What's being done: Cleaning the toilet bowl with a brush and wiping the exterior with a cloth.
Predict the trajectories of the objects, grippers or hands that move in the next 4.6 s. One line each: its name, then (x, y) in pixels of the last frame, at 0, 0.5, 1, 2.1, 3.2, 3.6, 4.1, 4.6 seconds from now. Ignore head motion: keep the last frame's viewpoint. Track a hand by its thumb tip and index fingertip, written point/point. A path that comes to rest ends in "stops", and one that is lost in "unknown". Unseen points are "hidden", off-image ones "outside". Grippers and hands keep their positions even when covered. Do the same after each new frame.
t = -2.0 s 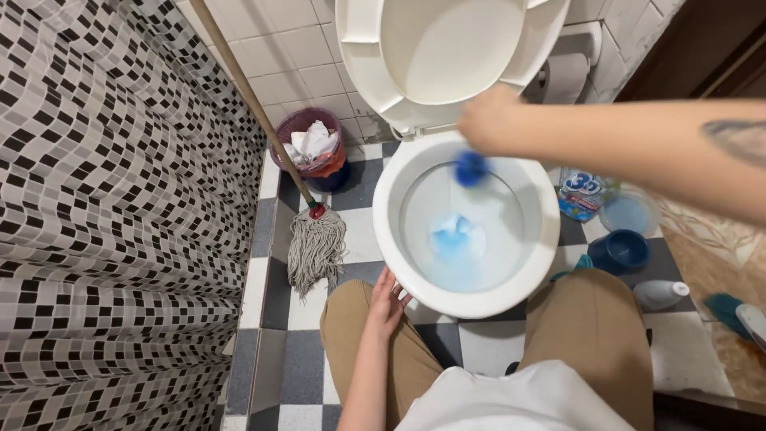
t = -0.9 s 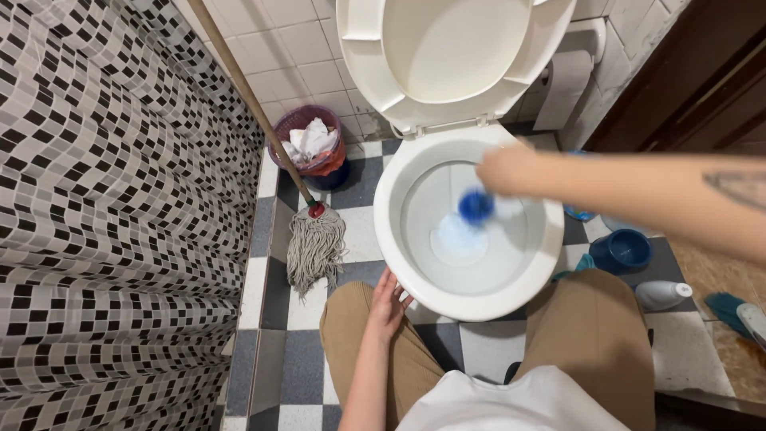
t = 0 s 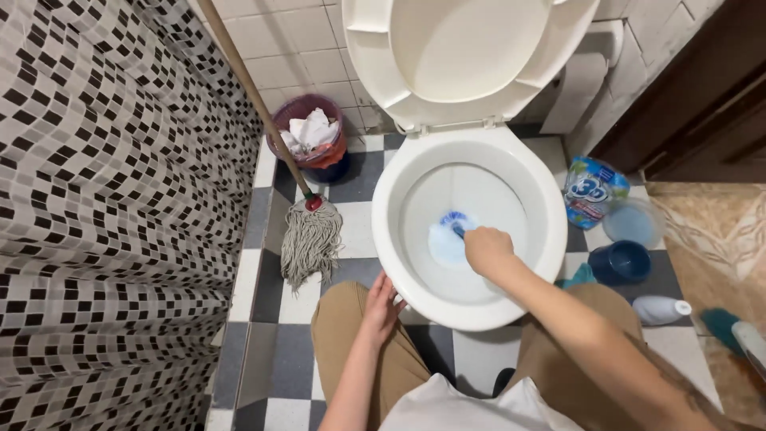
blue toilet brush: (461, 231) (467, 236) (470, 255) (500, 260) (458, 249) (444, 229) (434, 247) (493, 213)
right hand: (476, 241)/(477, 248) (486, 247)/(487, 250) (498, 269)/(494, 262) (532, 246)/(535, 247) (492, 244)/(501, 253) (463, 274)/(457, 261) (464, 283)/(461, 292) (520, 238)/(506, 247)

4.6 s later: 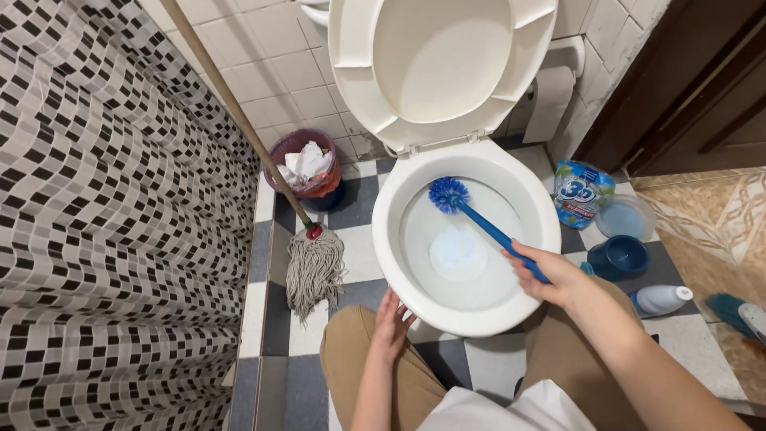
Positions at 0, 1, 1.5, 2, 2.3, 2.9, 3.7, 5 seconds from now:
blue toilet brush: (483, 224) (475, 226) (465, 231) (458, 244) (483, 283) (544, 244) (533, 214) (489, 284)
left hand: (398, 294)/(398, 282) (399, 296)/(402, 282) (399, 294)/(402, 281) (398, 293)/(401, 282) (395, 292)/(396, 281) (398, 293)/(402, 280) (399, 295)/(401, 276) (401, 215)/(400, 192)
right hand: (512, 244)/(500, 255) (488, 251)/(491, 256) (474, 267)/(466, 261) (492, 275)/(479, 257) (536, 298)/(512, 287) (612, 210)/(586, 233) (616, 194)/(613, 213) (544, 301)/(573, 304)

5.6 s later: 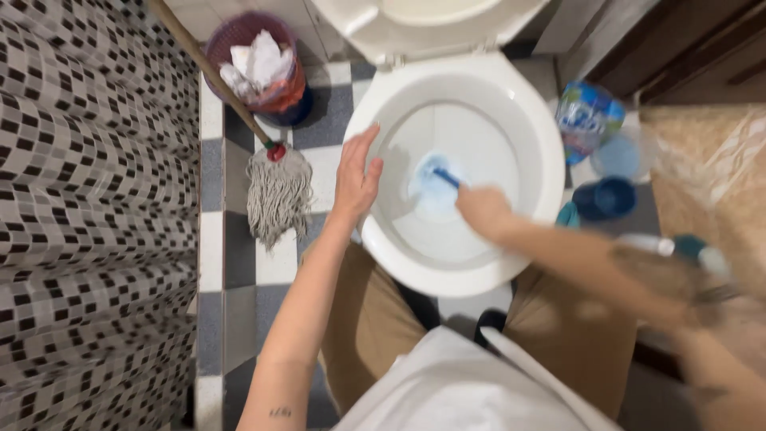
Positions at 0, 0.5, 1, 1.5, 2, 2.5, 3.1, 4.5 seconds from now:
blue toilet brush: (448, 178) (454, 180) (504, 131) (474, 112) (489, 127) (533, 236) (528, 239) (475, 204)
left hand: (376, 161)/(379, 129) (382, 161)/(381, 135) (386, 160)/(379, 132) (379, 161)/(367, 125) (380, 163)/(369, 128) (340, 142)/(334, 123) (332, 127)/(328, 110) (504, 131)/(485, 140)
right hand: (473, 206)/(470, 200) (489, 191)/(486, 195) (543, 110)/(553, 111) (536, 108)/(537, 114) (546, 130)/(544, 144) (615, 228)/(615, 245) (627, 221)/(635, 234) (451, 20)/(473, 63)

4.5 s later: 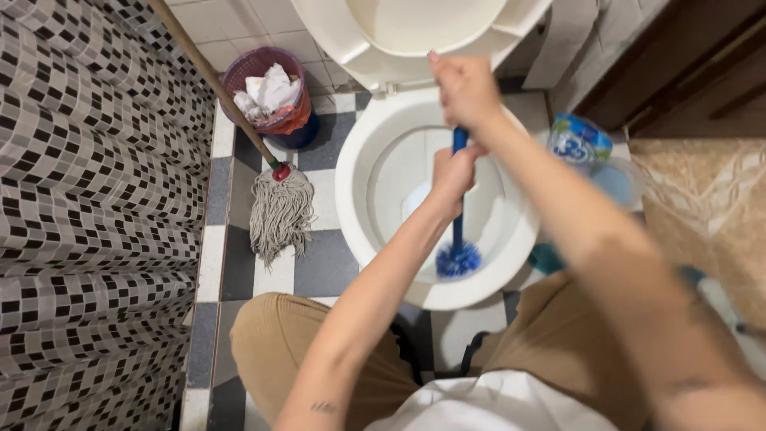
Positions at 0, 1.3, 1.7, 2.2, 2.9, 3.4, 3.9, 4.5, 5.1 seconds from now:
blue toilet brush: (458, 215) (421, 218) (408, 218) (417, 203) (453, 184) (408, 211) (449, 186) (429, 207) (481, 244)
left hand: (487, 150)/(469, 157) (470, 266)/(466, 255) (442, 274)/(431, 264) (436, 252)/(439, 246) (469, 184)/(462, 194) (418, 206)/(427, 222) (457, 177)/(461, 188) (430, 198)/(438, 202) (482, 253)/(472, 255)
right hand: (436, 50)/(454, 87) (560, 249)/(531, 280) (488, 285)/(470, 306) (452, 262)/(455, 246) (461, 219)/(449, 237) (428, 242)/(429, 268) (473, 207)/(466, 237) (467, 228)/(485, 248) (465, 268)/(447, 289)

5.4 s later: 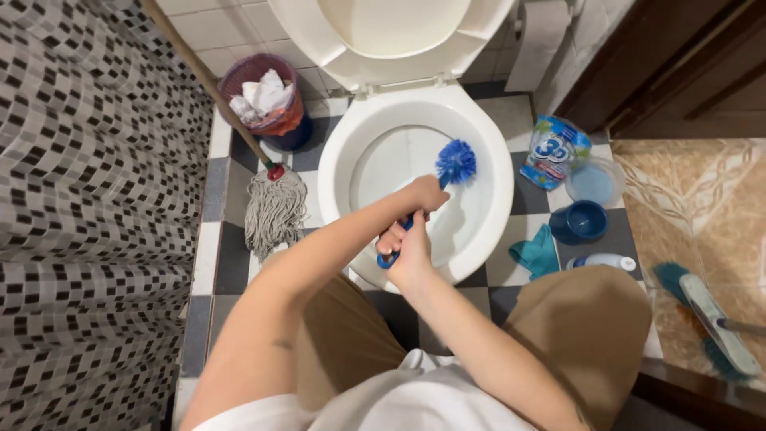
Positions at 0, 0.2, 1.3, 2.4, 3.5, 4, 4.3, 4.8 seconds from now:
blue toilet brush: (436, 189) (442, 226) (435, 157) (398, 153) hidden (403, 194) (407, 181) (401, 175)
left hand: (445, 194)/(434, 207) (440, 240)/(434, 242) (428, 93)/(436, 121) (524, 143)/(513, 159) (524, 95)/(521, 113) (327, 100)/(335, 96) (341, 198)/(361, 216) (325, 189)/(342, 215)
right hand: (419, 204)/(406, 224) (414, 246)/(401, 265) (451, 152)/(445, 129) (433, 127)/(425, 147) (413, 135)/(417, 156) (370, 189)/(385, 194) (397, 200)/(397, 193) (389, 201)/(394, 197)

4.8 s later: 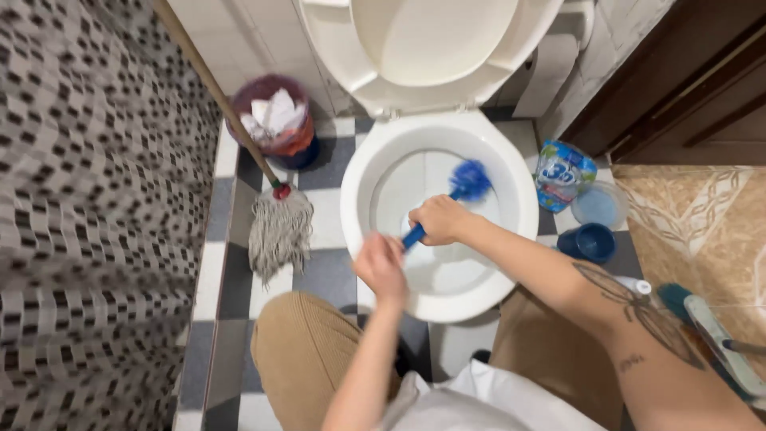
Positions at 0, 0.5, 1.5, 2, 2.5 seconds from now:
blue toilet brush: (439, 211) (434, 195) (441, 235) (419, 215) (452, 206)
left hand: (367, 227)/(385, 255) (474, 242)/(461, 275) (560, 267)/(540, 293) (492, 272)/(474, 299) (411, 174)/(406, 208)
right hand: (421, 235)/(426, 231) (411, 214)/(427, 221) (430, 252)/(450, 260) (401, 227)/(420, 236) (430, 210)/(431, 208)

